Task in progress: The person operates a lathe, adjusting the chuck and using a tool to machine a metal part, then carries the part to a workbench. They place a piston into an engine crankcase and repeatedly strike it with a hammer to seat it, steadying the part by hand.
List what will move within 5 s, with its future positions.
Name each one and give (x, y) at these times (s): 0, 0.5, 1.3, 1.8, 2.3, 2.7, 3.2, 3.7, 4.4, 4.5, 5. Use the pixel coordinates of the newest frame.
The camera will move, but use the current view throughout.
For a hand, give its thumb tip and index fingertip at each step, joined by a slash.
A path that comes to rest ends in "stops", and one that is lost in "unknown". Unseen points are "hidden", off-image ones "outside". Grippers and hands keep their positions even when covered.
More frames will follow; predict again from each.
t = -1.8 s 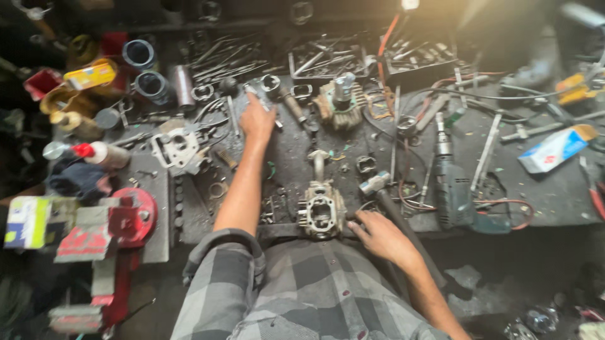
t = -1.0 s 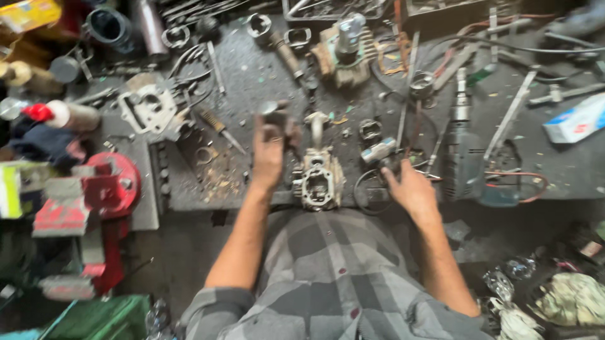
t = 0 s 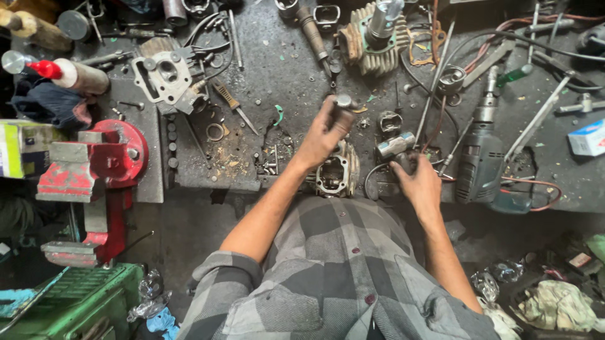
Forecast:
long-handled hammer: (414, 179) (427, 189) (446, 154) (452, 153) (463, 145) (449, 163) (442, 165) (469, 116) (468, 88) (452, 104) (481, 130)
left hand: (349, 117)/(354, 107) (371, 125)/(366, 123) (361, 123)/(349, 130) stops
right hand: (391, 165)/(411, 158) (414, 155)/(409, 154) (388, 95)/(376, 90) (392, 90)/(382, 87) (414, 77)/(397, 72) (388, 98)/(375, 92) (375, 106)/(369, 114) (455, 37)/(422, 20) (464, 36)/(442, 15) (425, 52)/(416, 33) (434, 53)/(415, 44)

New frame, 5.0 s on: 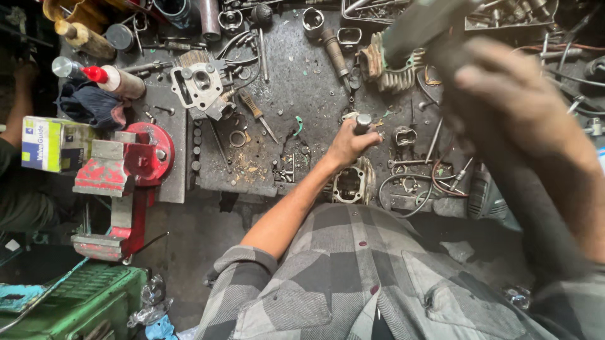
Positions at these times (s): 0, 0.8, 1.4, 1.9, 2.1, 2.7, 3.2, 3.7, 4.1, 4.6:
long-handled hammer: (499, 142) (488, 90) (476, 157) (456, 176) (472, 168) (470, 177) (480, 98) (480, 167) (466, 108) (490, 143)
right hand: (455, 73)/(437, 65) (496, 50)/(479, 16) (439, 92)/(424, 69) (396, 118)/(388, 118) (432, 99)/(421, 92) (396, 122)/(386, 124) (482, 104)/(458, 95) (448, 103)/(441, 85) (453, 90)/(438, 58) (471, 100)/(454, 85)

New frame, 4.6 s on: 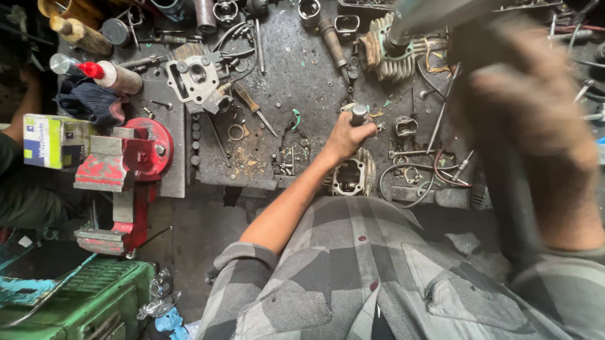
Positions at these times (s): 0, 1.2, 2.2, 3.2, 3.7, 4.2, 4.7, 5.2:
long-handled hammer: (493, 127) (466, 158) (473, 162) (481, 152) (458, 174) (485, 75) (466, 163) (463, 156)
right hand: (473, 82)/(456, 68) (392, 112)/(392, 112) (397, 110)/(391, 119) (442, 85)/(419, 84) (395, 113)/(395, 127) (561, 49)/(517, 39) (412, 98)/(401, 105) (401, 101)/(398, 102)

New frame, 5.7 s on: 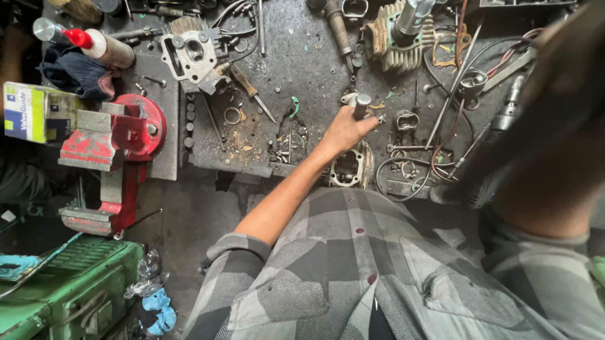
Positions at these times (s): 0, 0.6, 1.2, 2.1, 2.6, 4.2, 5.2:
long-handled hammer: (529, 109) (472, 159) (454, 170) (464, 157) (484, 87) (490, 70) (455, 131)
right hand: (566, 43)/(521, 42) (432, 88)/(423, 110) (394, 102)/(395, 117) (400, 89)/(403, 114) (534, 47)/(489, 59) (600, 30)/(546, 34) (437, 83)/(430, 79)

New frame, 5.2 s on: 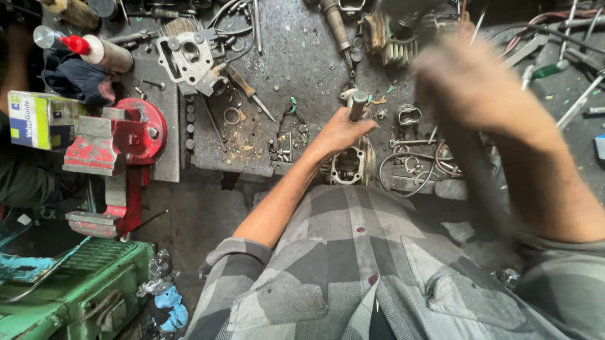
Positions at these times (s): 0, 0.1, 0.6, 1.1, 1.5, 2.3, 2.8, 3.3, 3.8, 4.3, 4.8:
steel cylindrical impact driver: (356, 108) (358, 112) (359, 109) (360, 108) (359, 110) (356, 108) (355, 107) (356, 111) (346, 89) (356, 98) (323, 91)
long-handled hammer: (456, 127) (456, 164) (487, 89) (504, 148) (488, 87) (478, 87) (490, 147) (465, 156) (470, 158) (472, 170) (473, 175)
left hand: (372, 124)/(360, 130) (374, 123)/(363, 128) (377, 122)/(360, 129) (378, 122)/(364, 129) (379, 123)/(360, 131) (376, 119)/(361, 128) (375, 119)/(357, 130) (376, 120)/(360, 130) (368, 86)/(359, 100) (375, 93)/(374, 94) (336, 77)/(337, 82)
right hand: (435, 79)/(429, 74) (403, 93)/(406, 105) (545, 52)/(508, 56) (447, 71)/(446, 85) (518, 50)/(488, 59) (502, 56)/(470, 55) (439, 79)/(433, 102) (395, 92)/(406, 114) (433, 98)/(432, 118) (430, 112)/(430, 127) (437, 113)/(433, 124)

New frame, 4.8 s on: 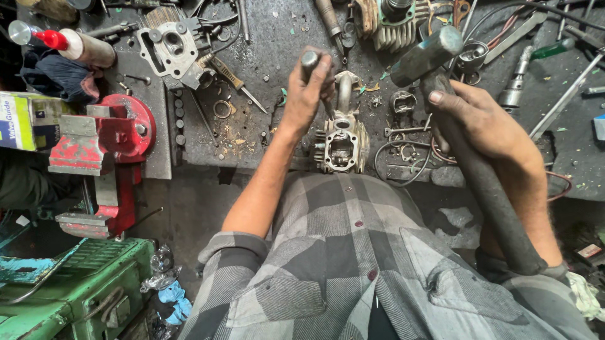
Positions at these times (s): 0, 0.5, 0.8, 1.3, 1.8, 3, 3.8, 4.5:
steel cylindrical impact driver: (315, 78) (347, 90) (345, 88) (355, 89) (355, 86) (357, 89) stops
long-handled hammer: (473, 162) (465, 165) (459, 158) (526, 36) (488, 129) (466, 68) (467, 71) (487, 58)
left hand: (327, 63)/(329, 68) (368, 87)/(359, 96) (372, 93)/(357, 99) (374, 101)/(365, 104) (377, 95)/(367, 98) (377, 98)/(370, 101) (379, 102)/(372, 103) (377, 105)/(366, 107)
right hand: (435, 98)/(430, 110) (425, 101)/(423, 115) (423, 92)/(416, 106) outside (438, 56)/(429, 83) (466, 2)/(443, 7) (466, 16)/(445, 38) outside/(511, 3)

